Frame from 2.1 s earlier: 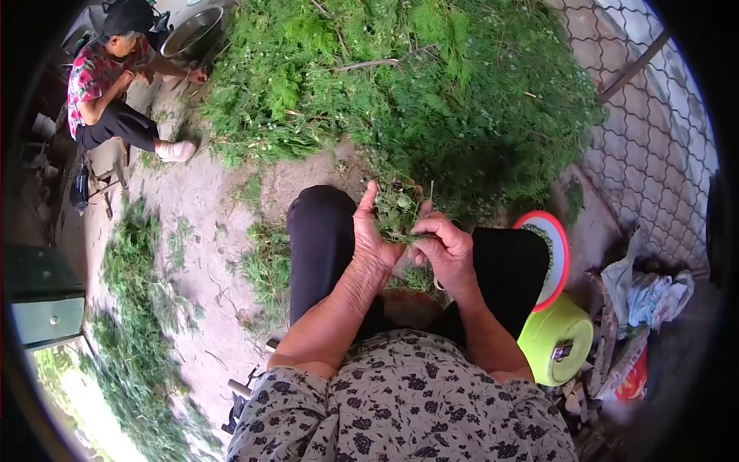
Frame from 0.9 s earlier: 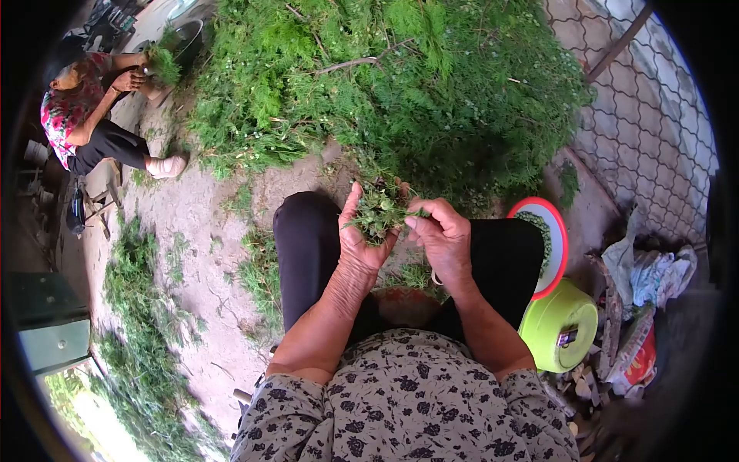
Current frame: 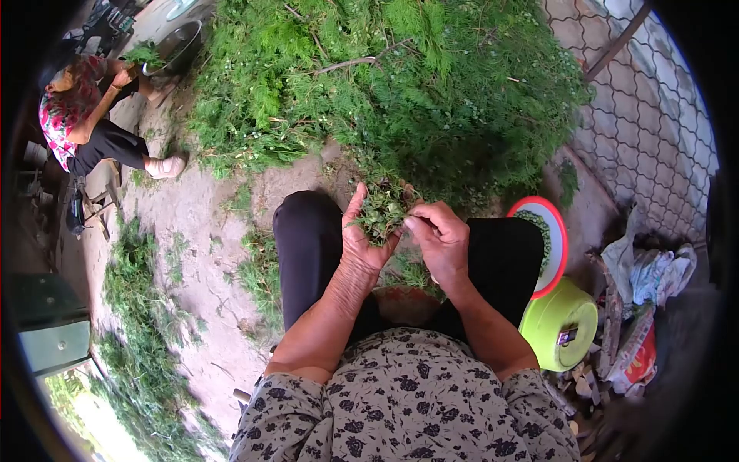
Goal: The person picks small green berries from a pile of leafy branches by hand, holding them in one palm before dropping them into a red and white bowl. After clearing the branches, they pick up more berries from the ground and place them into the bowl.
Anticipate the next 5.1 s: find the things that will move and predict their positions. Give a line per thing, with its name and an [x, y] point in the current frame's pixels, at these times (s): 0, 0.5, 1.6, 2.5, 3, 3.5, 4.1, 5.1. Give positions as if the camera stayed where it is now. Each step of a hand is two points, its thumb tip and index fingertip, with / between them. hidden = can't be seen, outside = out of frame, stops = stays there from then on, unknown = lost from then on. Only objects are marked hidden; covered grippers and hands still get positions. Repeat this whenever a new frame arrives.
handful of green berries and leafy sprigs: [383, 209] [390, 214] [393, 213] [391, 223] [394, 212] stops
left hand: [360, 182]/[391, 179] [368, 185]/[401, 185] [375, 187]/[396, 187] [380, 195]/[408, 197] [374, 186]/[399, 184] [370, 184]/[394, 182] [369, 185]/[399, 179] [372, 186]/[402, 179]
right hand: [409, 222]/[413, 214] [443, 207]/[434, 203] [452, 205]/[441, 210] [393, 231]/[389, 217] [454, 207]/[443, 209] [456, 211]/[445, 219] [426, 229]/[422, 215] [420, 228]/[422, 217]

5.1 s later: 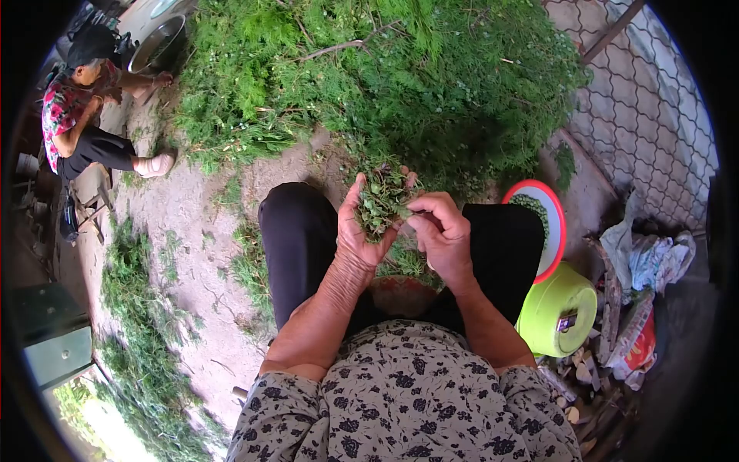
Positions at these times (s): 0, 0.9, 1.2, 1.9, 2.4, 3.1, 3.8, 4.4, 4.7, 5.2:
handful of green berries and leafy sprigs: [382, 201] [385, 204] [391, 215] [393, 212] [398, 209] [398, 213] [402, 213] [411, 221] [410, 217] [415, 223]
left hand: [359, 175]/[391, 166] [364, 177]/[392, 170] [376, 184]/[400, 188] [378, 184]/[402, 187] [378, 183]/[405, 180] [384, 185]/[408, 178] [387, 183]/[412, 176] [402, 190]/[424, 187] [400, 187]/[420, 183] [405, 188]/[429, 193]
right hand: [411, 219]/[413, 207] [444, 211]/[442, 196] [404, 209]/[401, 192] [412, 206]/[413, 193] [427, 199]/[428, 188] [423, 206]/[424, 190] [462, 187]/[455, 180] [480, 175]/[472, 178] [563, 217]/[576, 201] [478, 189]/[475, 182]

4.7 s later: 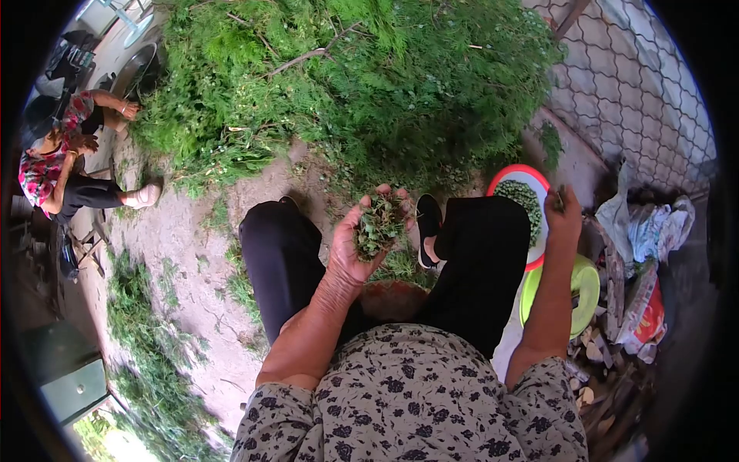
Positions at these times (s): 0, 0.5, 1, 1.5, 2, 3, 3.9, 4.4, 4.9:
left hand: [365, 196]/[386, 189] [371, 196]/[397, 198] [367, 199]/[390, 203] [357, 197]/[382, 194] [351, 195]/[378, 187] [346, 195]/[373, 181] [344, 190]/[371, 178] [347, 192]/[375, 178] [351, 195]/[380, 179]
right hand: [548, 201]/[560, 183] [445, 188]/[441, 181] [393, 197]/[392, 189] [394, 216]/[385, 199] [412, 201]/[405, 201] [387, 232]/[390, 219] [420, 219]/[414, 217] [411, 217]/[408, 200] [406, 217]/[409, 206]

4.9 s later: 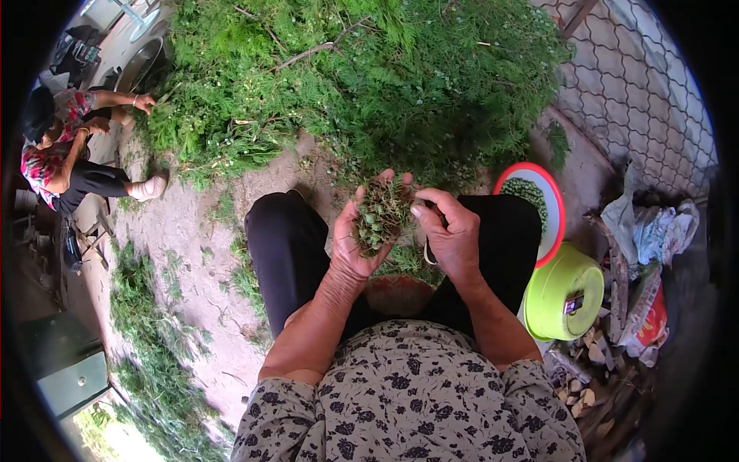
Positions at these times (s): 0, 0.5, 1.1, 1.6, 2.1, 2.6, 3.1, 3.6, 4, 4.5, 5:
handful of green berries and leafy sprigs: [382, 213] [384, 215] [381, 218] [383, 218] [389, 218] [385, 219] [388, 220] [389, 221] [391, 221] [389, 236] [386, 233]
left hand: [360, 186]/[389, 171] [361, 188]/[392, 172] [365, 189]/[397, 175] [364, 188]/[396, 175] [368, 190]/[400, 178] [368, 188]/[399, 176] [373, 190]/[401, 180] [374, 193]/[401, 184] [374, 193]/[401, 185] [396, 207]/[392, 206] [388, 202]/[397, 198]
right hand: [415, 209]/[418, 198] [413, 223]/[418, 211] [401, 223]/[400, 202] [412, 204]/[412, 190] [420, 196]/[421, 185] [414, 209]/[418, 199] [420, 206]/[421, 212] [424, 198]/[429, 208] [430, 193]/[426, 213] [405, 200]/[411, 207] [428, 191]/[428, 202]

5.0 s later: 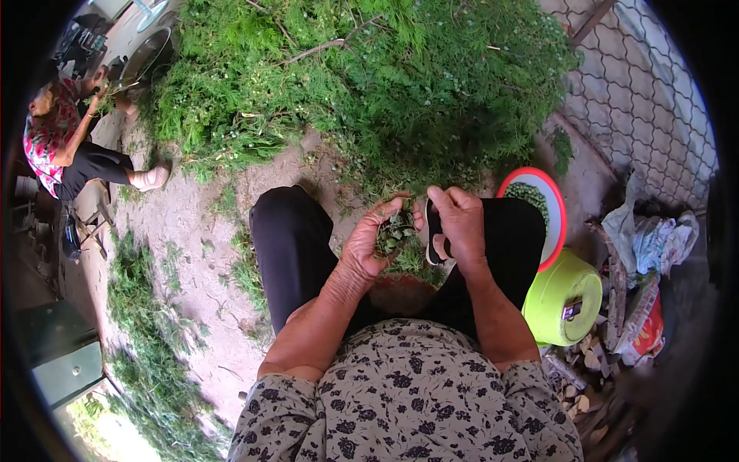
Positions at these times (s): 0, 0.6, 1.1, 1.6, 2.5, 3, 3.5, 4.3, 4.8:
handful of green berries and leafy sprigs: [394, 231] [394, 229] [394, 229] [394, 217] [355, 199] [370, 214] [372, 220] [381, 225] [371, 217]
left hand: [397, 200]/[406, 197] [389, 192]/[407, 198] [388, 191]/[407, 199] [374, 182]/[403, 181] [316, 173]/[348, 148] [339, 187]/[372, 165] [349, 190]/[380, 175] [364, 190]/[395, 179] [350, 186]/[382, 172]
right hand: [437, 190]/[435, 202] [433, 193]/[430, 186] [433, 189]/[430, 188] [570, 189]/[569, 186] [436, 174]/[397, 162] [400, 223]/[395, 175] [403, 209]/[404, 195] [429, 196]/[421, 191] [438, 226]/[438, 221]

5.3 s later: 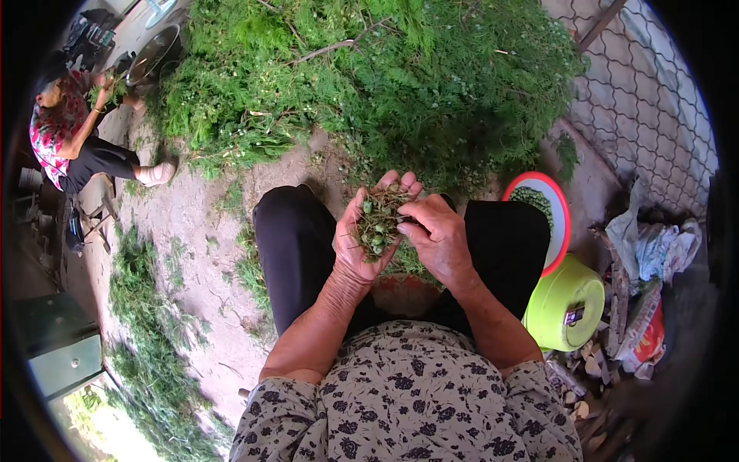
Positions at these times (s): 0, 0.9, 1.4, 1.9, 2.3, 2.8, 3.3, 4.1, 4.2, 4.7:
handful of green berries and leafy sprigs: [380, 219] [390, 228] [391, 224] [394, 228] [394, 238] [396, 232] [399, 239] [400, 240] [399, 240] [394, 227]
left hand: [363, 188]/[395, 173] [375, 195]/[406, 185] [377, 190]/[409, 180] [381, 192]/[415, 185] [384, 197]/[404, 201] [384, 197]/[408, 199] [387, 199]/[409, 203] [403, 209]/[409, 210] [404, 210]/[409, 210] [380, 192]/[402, 197]
right hand: [405, 222]/[405, 210] [412, 200]/[419, 190] [432, 204]/[437, 199] [445, 192]/[438, 190] [398, 219]/[397, 206] [417, 211]/[417, 203] [405, 212]/[405, 200] [410, 218]/[416, 208] [410, 218]/[415, 209] [446, 189]/[441, 185]

